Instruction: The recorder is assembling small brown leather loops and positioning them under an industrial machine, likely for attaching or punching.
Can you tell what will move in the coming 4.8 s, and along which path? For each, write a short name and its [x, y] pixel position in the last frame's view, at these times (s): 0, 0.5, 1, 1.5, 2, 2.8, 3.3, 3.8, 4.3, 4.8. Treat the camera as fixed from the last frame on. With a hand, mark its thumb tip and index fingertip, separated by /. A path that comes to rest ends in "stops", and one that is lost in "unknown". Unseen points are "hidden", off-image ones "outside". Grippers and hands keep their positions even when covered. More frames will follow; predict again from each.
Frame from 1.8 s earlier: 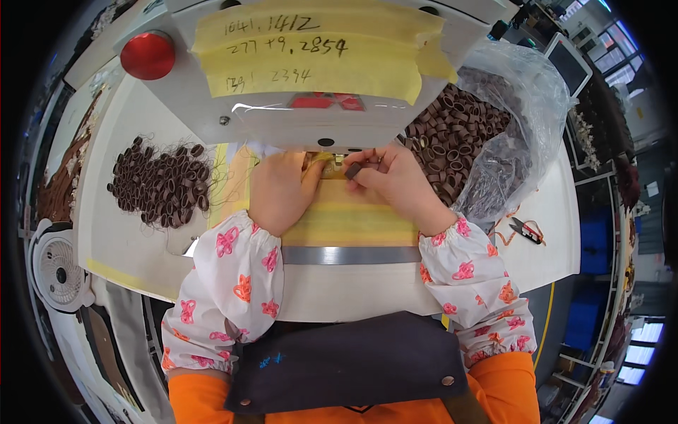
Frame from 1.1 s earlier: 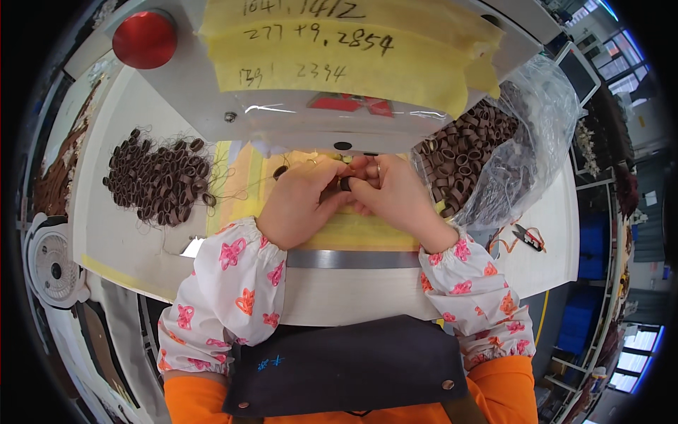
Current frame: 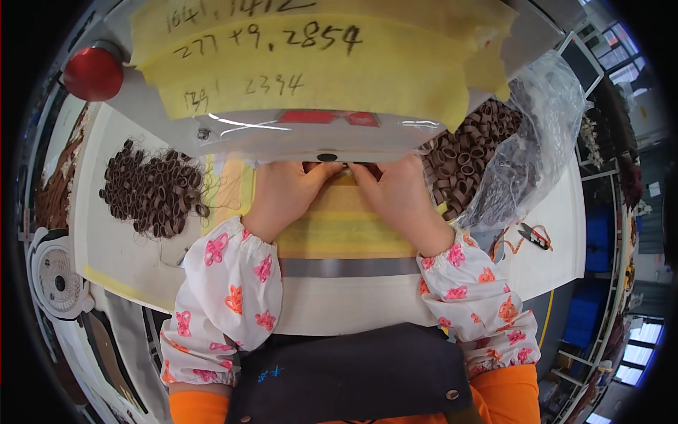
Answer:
brown leather loop: [345, 166] [343, 165] [338, 158] [342, 157] [299, 167] [219, 191] stops
brown leather loop: hidden hidden hidden hidden [353, 179] [340, 179] [344, 167] [342, 165] stops
left hand: [335, 165]/[320, 166] [332, 162]/[314, 169] [329, 157]/[319, 160] [331, 158]/[316, 161] [327, 193]/[337, 184] [330, 184]/[331, 169] [334, 166]/[312, 178] [331, 161]/[324, 162] [329, 161]/[325, 160] [328, 159]/[313, 166]
right hand: [359, 164]/[364, 162] [358, 161]/[362, 157] [357, 158]/[365, 157] [357, 157]/[366, 156] [346, 175]/[355, 171] [342, 179]/[347, 170] [357, 165]/[360, 159] [357, 161]/[365, 160] [358, 160]/[368, 159] [353, 159]/[362, 158]

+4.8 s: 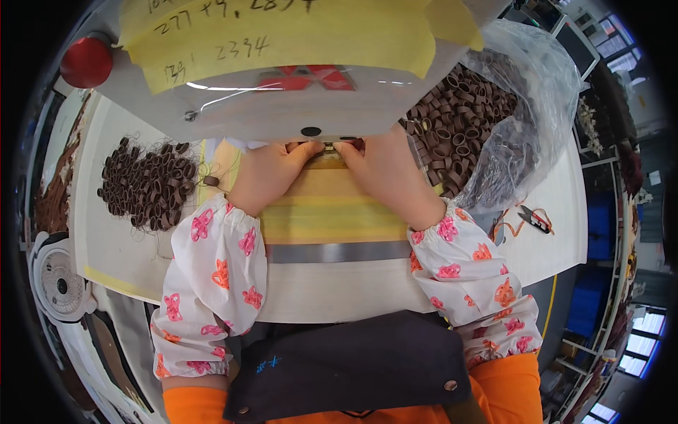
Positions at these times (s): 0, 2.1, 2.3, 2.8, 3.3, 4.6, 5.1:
brown leather loop: [328, 146] [241, 165] stops
brown leather loop: hidden hidden [354, 156] [341, 165] [338, 177] hidden [331, 146]
left hand: [321, 145]/[306, 153] [312, 142]/[304, 141] [311, 154]/[308, 149] [323, 173]/[322, 164] [327, 168]/[324, 166] [325, 176]/[323, 173] [324, 157]/[319, 147]
right hand: [345, 144]/[354, 142] [392, 111]/[399, 99] [361, 157]/[362, 144] [342, 172]/[344, 149] [342, 176]/[334, 163] [340, 183]/[340, 174] [345, 154]/[351, 148]

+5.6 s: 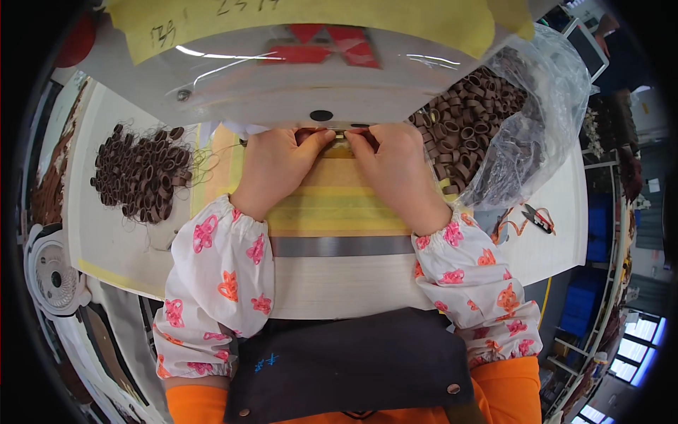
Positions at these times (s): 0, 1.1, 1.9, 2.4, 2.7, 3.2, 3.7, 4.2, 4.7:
brown leather loop: [340, 135] [333, 132] [266, 154] [221, 173] stops
brown leather loop: hidden hidden [359, 163] [340, 158] [335, 143] [342, 135] stops
left hand: [327, 134]/[321, 127] [323, 134]/[312, 132] [318, 177]/[332, 167] [329, 161]/[331, 148] [328, 147]/[322, 139] [334, 138]/[309, 152] [327, 136]/[317, 143] [327, 136]/[309, 146] [337, 132]/[309, 148]
right hand: [358, 135]/[361, 132] [356, 131]/[362, 129] [344, 168]/[350, 159] [345, 157]/[353, 155] [351, 147]/[361, 143] [358, 137]/[362, 134] stops

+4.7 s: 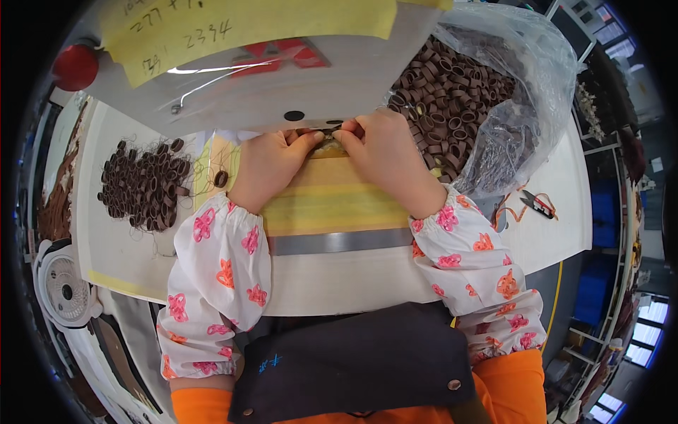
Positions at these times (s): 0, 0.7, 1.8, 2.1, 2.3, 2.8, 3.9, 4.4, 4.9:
brown leather loop: [327, 134] [246, 151] [246, 151] [246, 151] [246, 151] [246, 151] hidden hidden hidden
brown leather loop: hidden hidden [347, 150] [308, 159] [305, 156] [332, 136] [329, 129] [332, 127] [281, 146]
left hand: [329, 133]/[305, 150] [229, 150]/[225, 153] [327, 151]/[321, 153] [331, 165]/[322, 158] [328, 163]/[315, 158] [326, 145]/[319, 138] [320, 135]/[312, 131] [322, 132]/[309, 135] [317, 169]/[332, 156]
right hand: [347, 135]/[359, 132] [395, 94]/[397, 91] [342, 160]/[342, 144] [331, 171]/[325, 156] [330, 169]/[326, 156] [346, 144]/[350, 136] [346, 129]/[356, 128] [345, 128]/[356, 128] [334, 146]/[344, 137]

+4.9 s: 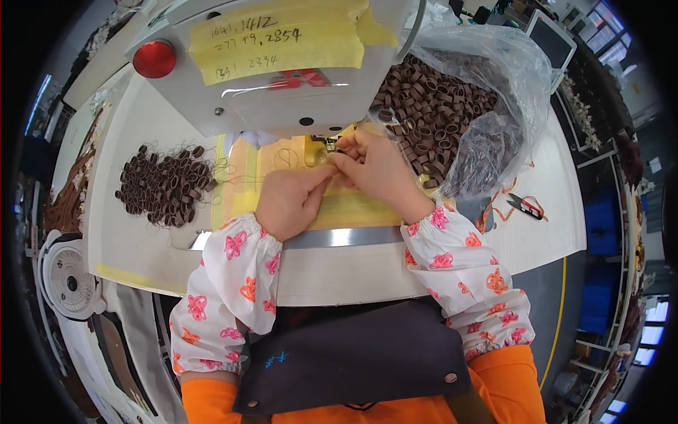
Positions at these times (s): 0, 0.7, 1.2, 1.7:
brown leather loop: [288, 160] [220, 188] stops
left hand: [319, 179]/[332, 168] [324, 167]/[324, 157] [327, 155]/[307, 168] [324, 151]/[311, 161]
right hand: [334, 160]/[342, 153] [335, 162]/[341, 157] [346, 152]/[348, 148] [344, 148]/[348, 146]

